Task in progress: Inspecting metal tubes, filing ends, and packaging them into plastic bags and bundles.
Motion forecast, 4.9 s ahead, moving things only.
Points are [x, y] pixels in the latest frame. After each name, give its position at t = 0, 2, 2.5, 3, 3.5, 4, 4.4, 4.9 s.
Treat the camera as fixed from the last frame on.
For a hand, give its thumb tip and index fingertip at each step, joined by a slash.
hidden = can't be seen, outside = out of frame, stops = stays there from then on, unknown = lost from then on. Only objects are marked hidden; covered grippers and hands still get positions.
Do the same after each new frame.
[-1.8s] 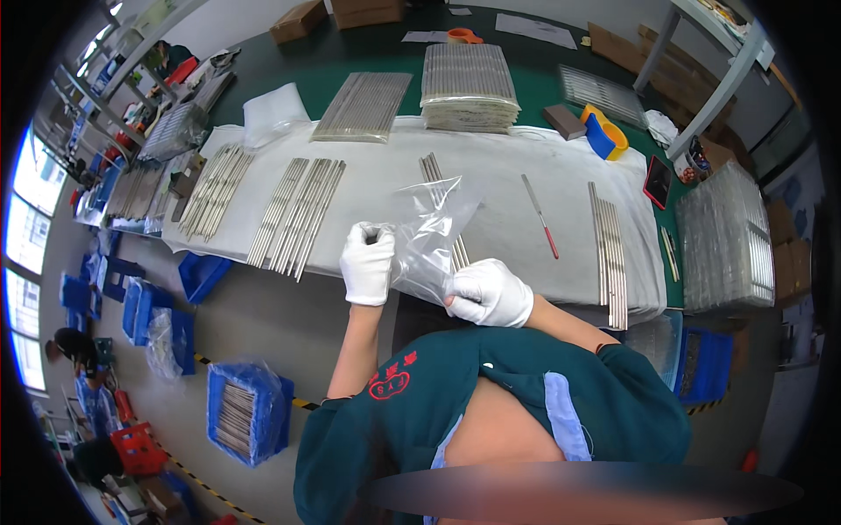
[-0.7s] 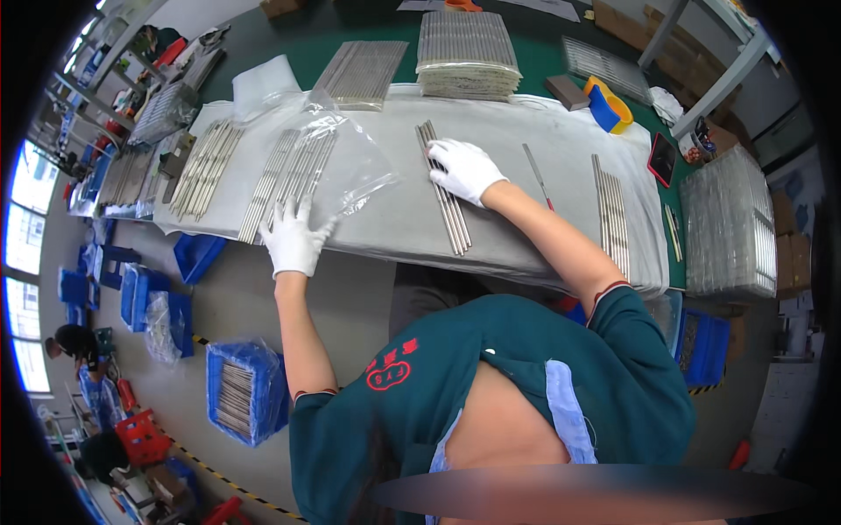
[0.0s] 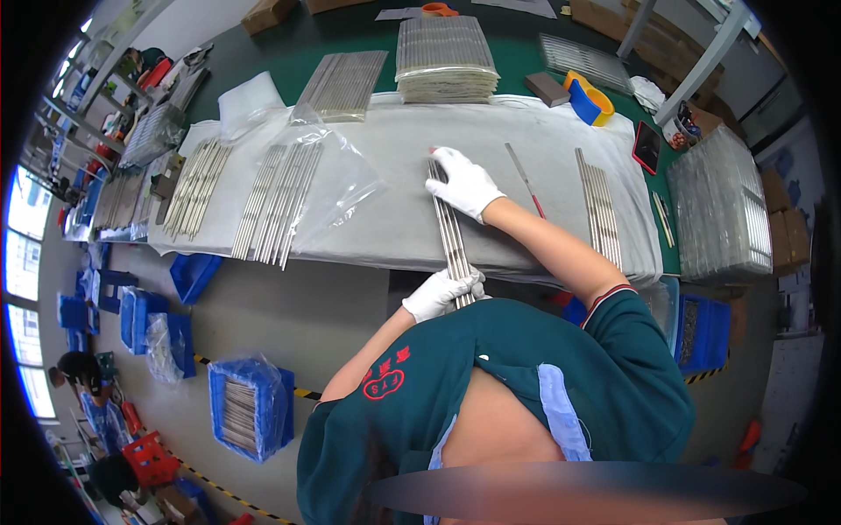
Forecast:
small bunch of metal tubes: [449, 236] [454, 313] [422, 272] [445, 232] [425, 174] [453, 170] [497, 202] [493, 247]
left hand: [473, 278]/[479, 276] [460, 323]/[473, 307] [422, 260]/[432, 262] [444, 243]/[457, 207] [455, 179]/[463, 181] [484, 196]/[490, 179] [494, 228]/[498, 222] [472, 237]/[477, 208]
right hand: [430, 180]/[433, 154] [436, 316]/[418, 300] [431, 314]/[423, 309] [466, 255]/[456, 270] [474, 148]/[460, 121] [447, 153]/[432, 147] [572, 175]/[516, 198] [524, 266]/[510, 272]

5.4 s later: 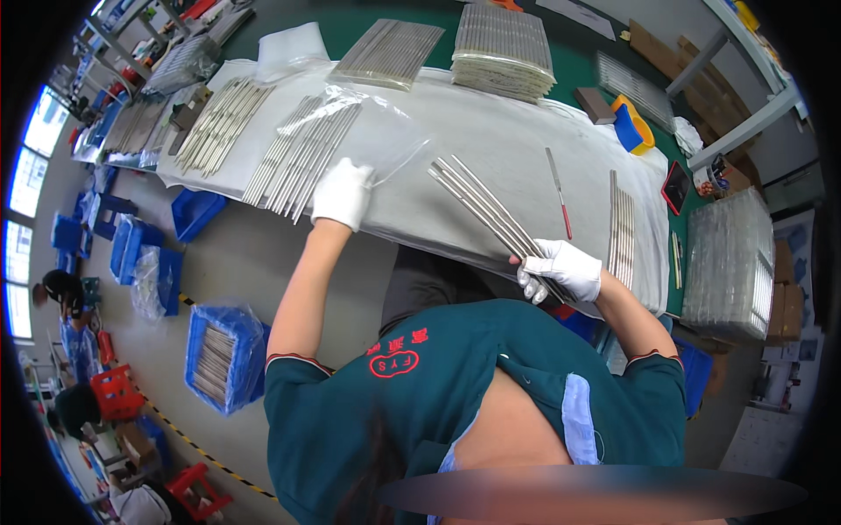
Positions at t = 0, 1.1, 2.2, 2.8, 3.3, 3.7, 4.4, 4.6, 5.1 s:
clear plastic zip bag: [368, 138] [488, 202] [463, 197] [453, 202] [453, 203] [450, 201] [461, 203] [461, 205] [480, 212]
small bunch of metal tubes: [499, 223] [436, 181] stops
left hand: [372, 178]/[366, 174] [438, 251]/[438, 275] [404, 241]/[413, 247] [389, 245]/[398, 255] [420, 259]/[426, 271] [465, 269]/[468, 281] [392, 248]/[402, 273] [392, 251]/[401, 278] [417, 254]/[418, 276]
right hand: [523, 260]/[514, 261] [498, 241]/[498, 208] [522, 292]/[504, 300] [485, 280]/[479, 287] [482, 282]/[475, 288] [483, 283]/[474, 292] [506, 274]/[492, 292] [511, 272]/[494, 286] [538, 262]/[535, 275]

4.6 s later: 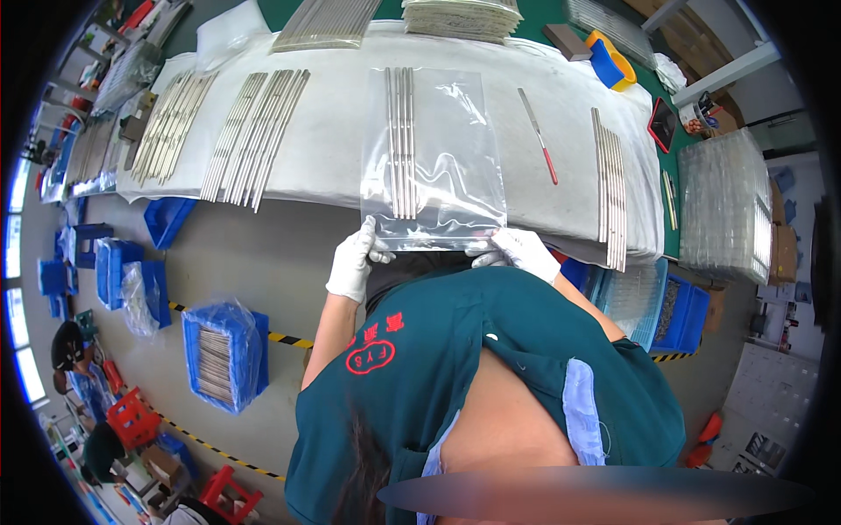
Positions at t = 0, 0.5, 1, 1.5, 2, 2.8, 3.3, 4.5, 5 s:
clear plastic zip bag: [431, 160] [447, 166] [443, 158] [430, 151] [421, 148] [443, 139] stops
black marker pen: hidden hidden hidden [706, 106] [707, 107] [600, 92] [489, 145] [478, 107] [473, 113]
left hand: [365, 219]/[379, 246] [392, 218]/[397, 241] [397, 210]/[412, 225] [379, 199]/[385, 209] [377, 220]/[375, 219] [389, 204]/[377, 212] [451, 181]/[454, 170] [474, 189]/[471, 147] [477, 188]/[473, 151]
right hand: [496, 225]/[479, 241] [523, 212]/[522, 225] [592, 143]/[586, 151] [697, 109]/[697, 107] [708, 108]/[707, 113] [646, 63]/[634, 63] [534, 103]/[526, 101] [444, 101]/[445, 110] [438, 110]/[442, 114]

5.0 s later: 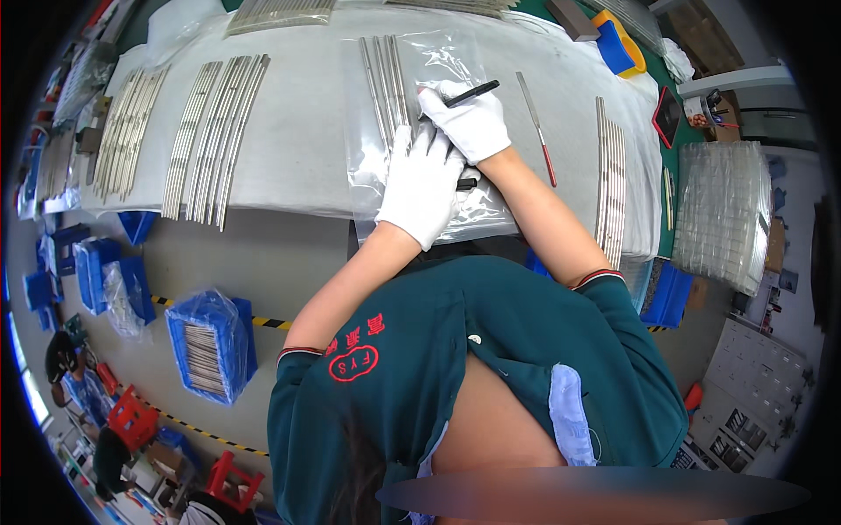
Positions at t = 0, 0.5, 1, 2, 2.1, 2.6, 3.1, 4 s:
black marker pen: [461, 98] [467, 95] [469, 96] [527, 150] [518, 154] [500, 166] [731, 103] hidden
left hand: [464, 183]/[460, 141] [461, 180]/[457, 140] [459, 181]/[460, 139] [460, 178]/[443, 170] [469, 197]/[455, 183] [477, 204]/[458, 182] [342, 174]/[337, 158] [344, 182]/[346, 169]
right hand: [421, 94]/[425, 97] [430, 88]/[434, 92] [430, 88]/[435, 92] [503, 118]/[480, 143] [487, 133]/[467, 163] [502, 130]/[487, 144] [745, 100]/[739, 101] [707, 97]/[712, 101]

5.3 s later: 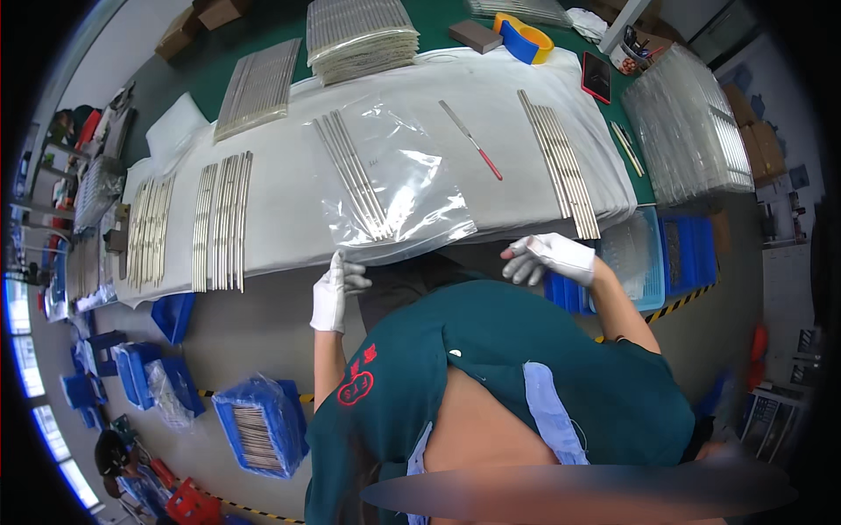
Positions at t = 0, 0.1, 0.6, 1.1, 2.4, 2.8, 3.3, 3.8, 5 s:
clear plastic zip bag: [392, 181] [390, 175] [388, 184] [402, 214] [388, 20] stops
small bunch of metal tubes: [352, 176] [352, 176] [351, 178] [366, 213] [343, 19] [349, 23] stops
bunch of metal tubes: [560, 164] [560, 164] [560, 164] [560, 164] [560, 164] [561, 169] [561, 174] [561, 193] [254, 215]
left hand: [337, 250]/[356, 265] [353, 237]/[373, 255] [347, 254]/[357, 262] [383, 243]/[400, 235] [377, 37]/[366, 24] [409, 56]/[394, 33] [560, 238]/[558, 261] [566, 189]/[585, 219] [239, 211]/[207, 219]
right hand: [519, 237]/[504, 257] [487, 222]/[471, 248] [458, 237]/[448, 249] [437, 243]/[436, 246] [493, 76]/[490, 68] [538, 121]/[537, 105] [522, 113]/[516, 99] [532, 134]/[531, 122] [304, 234]/[285, 212]

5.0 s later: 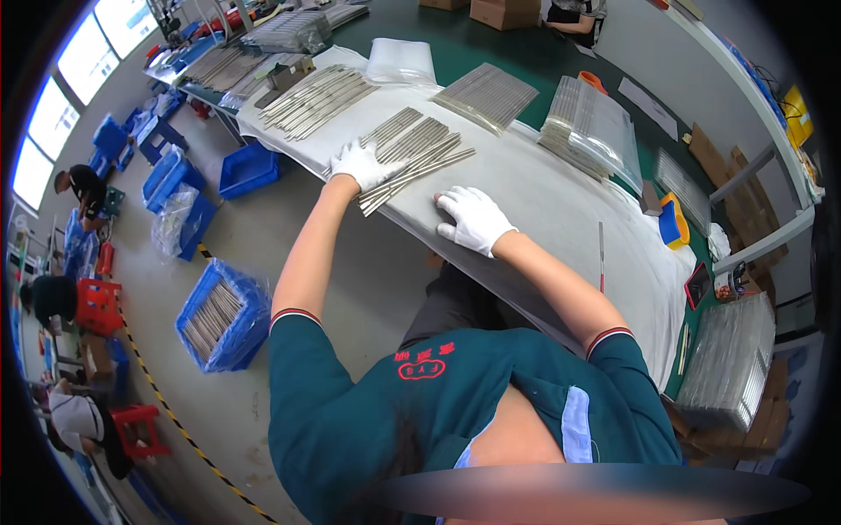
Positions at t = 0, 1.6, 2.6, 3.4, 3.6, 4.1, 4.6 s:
bunch of metal tubes: [414, 177] [462, 233] [430, 106] [325, 156] [328, 164] [361, 147] [379, 148]
large bunch of metal tubes: [401, 142] [462, 233] [432, 114] [314, 136] [316, 145] [353, 125] [371, 123]
left hand: [404, 164]/[369, 143] [436, 232]/[461, 266] [472, 103]/[447, 76] [300, 136]/[333, 161] [330, 197]/[346, 209] [362, 191]/[362, 191] [361, 164]/[361, 171]
right hand: [442, 225]/[440, 198] [469, 268]/[442, 225] [413, 149]/[416, 132] [396, 186]/[397, 178] [382, 158]/[375, 151] [352, 139]/[348, 150] [383, 146]/[384, 149]

